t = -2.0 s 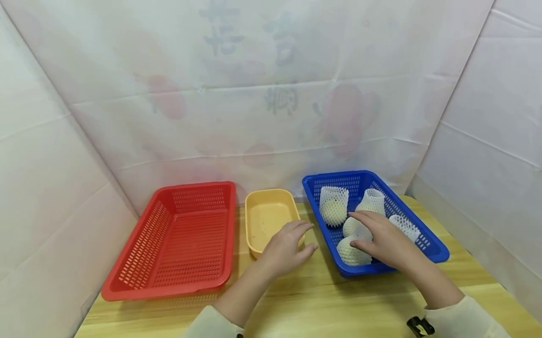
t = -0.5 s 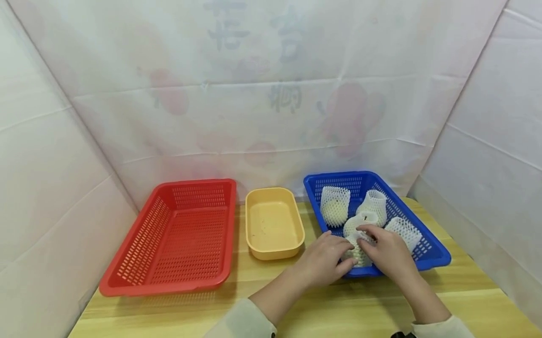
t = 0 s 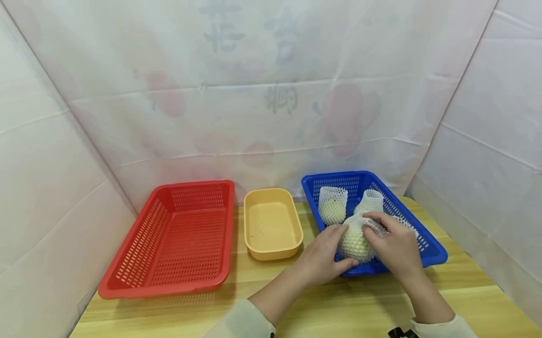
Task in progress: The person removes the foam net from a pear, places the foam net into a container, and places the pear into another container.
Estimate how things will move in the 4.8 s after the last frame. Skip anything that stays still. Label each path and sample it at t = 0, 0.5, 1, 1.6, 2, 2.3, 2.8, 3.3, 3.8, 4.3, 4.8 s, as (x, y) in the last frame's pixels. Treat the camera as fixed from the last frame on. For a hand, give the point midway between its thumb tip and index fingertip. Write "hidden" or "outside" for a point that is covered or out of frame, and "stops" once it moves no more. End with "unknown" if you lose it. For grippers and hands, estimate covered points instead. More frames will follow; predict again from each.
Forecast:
yellow pear: (357, 245) (347, 244) (324, 253) (297, 269) (291, 273) (288, 275) (287, 274) (286, 278) stops
white foam net: (359, 239) (352, 239) (328, 247) (297, 263) (290, 268) stops
left hand: (360, 245) (357, 237) (330, 247) (309, 270) (300, 274) (295, 276) (292, 276) (295, 271) (293, 267) stops
right hand: (371, 224) (364, 219) (337, 229) (298, 252) (286, 260) (282, 263) (288, 259) (294, 267) stops

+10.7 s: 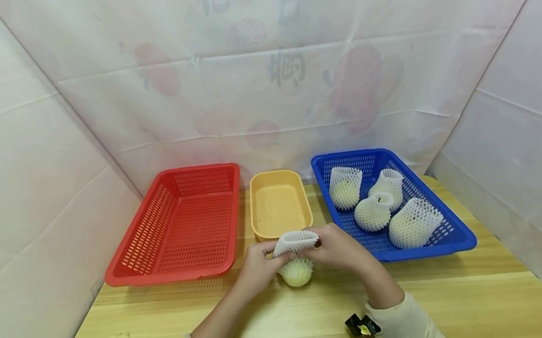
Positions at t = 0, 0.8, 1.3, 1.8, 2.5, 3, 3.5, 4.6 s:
white foam net: (296, 253) (294, 244) (289, 237) (289, 231) (282, 218) (282, 207) (277, 199) (269, 211)
left hand: (299, 255) (293, 248) (288, 243) (290, 243) (284, 233) (300, 252) (303, 260) (298, 265)
right hand: (302, 254) (300, 241) (301, 245) (300, 237) (297, 221) (298, 209) (291, 202) (278, 210)

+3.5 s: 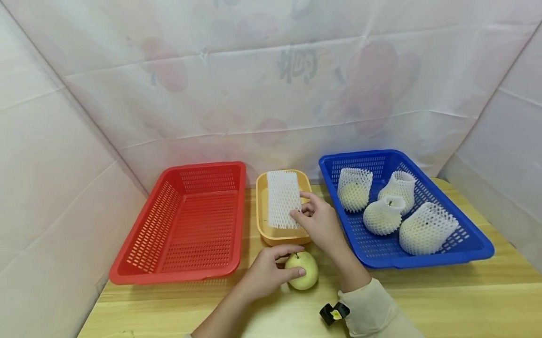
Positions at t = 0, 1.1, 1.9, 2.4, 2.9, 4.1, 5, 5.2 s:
yellow pear: (302, 271) (294, 275) (295, 275) (294, 275) (295, 277) (293, 268) (288, 255) (287, 253)
white foam net: (284, 200) (272, 211) (277, 215) stops
left hand: (310, 264) (304, 269) (303, 269) (303, 269) (304, 270) (301, 261) (291, 247) (288, 245)
right hand: (298, 204) (284, 211) (287, 219) (282, 235) (289, 259) (295, 256) (289, 247) (289, 247)

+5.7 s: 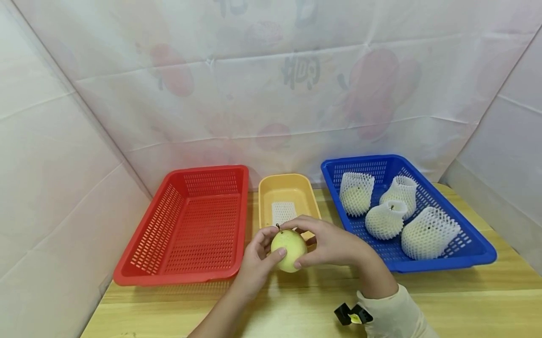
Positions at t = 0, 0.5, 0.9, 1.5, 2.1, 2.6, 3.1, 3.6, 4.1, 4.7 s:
yellow pear: (289, 252) (288, 248) (284, 244) (269, 234) (229, 226) (214, 224) (187, 213) (182, 225) stops
left hand: (287, 243) (287, 241) (282, 236) (267, 227) (238, 220) (222, 219) (193, 206) (187, 217) stops
right hand: (290, 249) (289, 246) (288, 241) (273, 231) (230, 226) (217, 227) (223, 249) (225, 251) (229, 257) (230, 258)

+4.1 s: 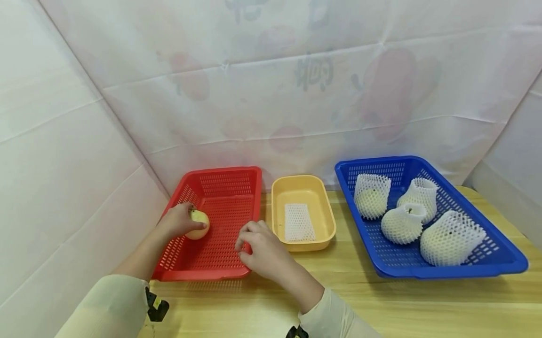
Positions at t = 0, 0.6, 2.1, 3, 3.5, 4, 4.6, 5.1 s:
pear wrapped in white foam net: (451, 239) (451, 239) (451, 239) (451, 239) (451, 239) (449, 242) (448, 241) (461, 234)
left hand: (201, 219) (199, 217) (250, 205) (338, 240) (384, 265) stops
right hand: (241, 257) (242, 257) (301, 233) (443, 212) (455, 223) (457, 229) (460, 232) (481, 222)

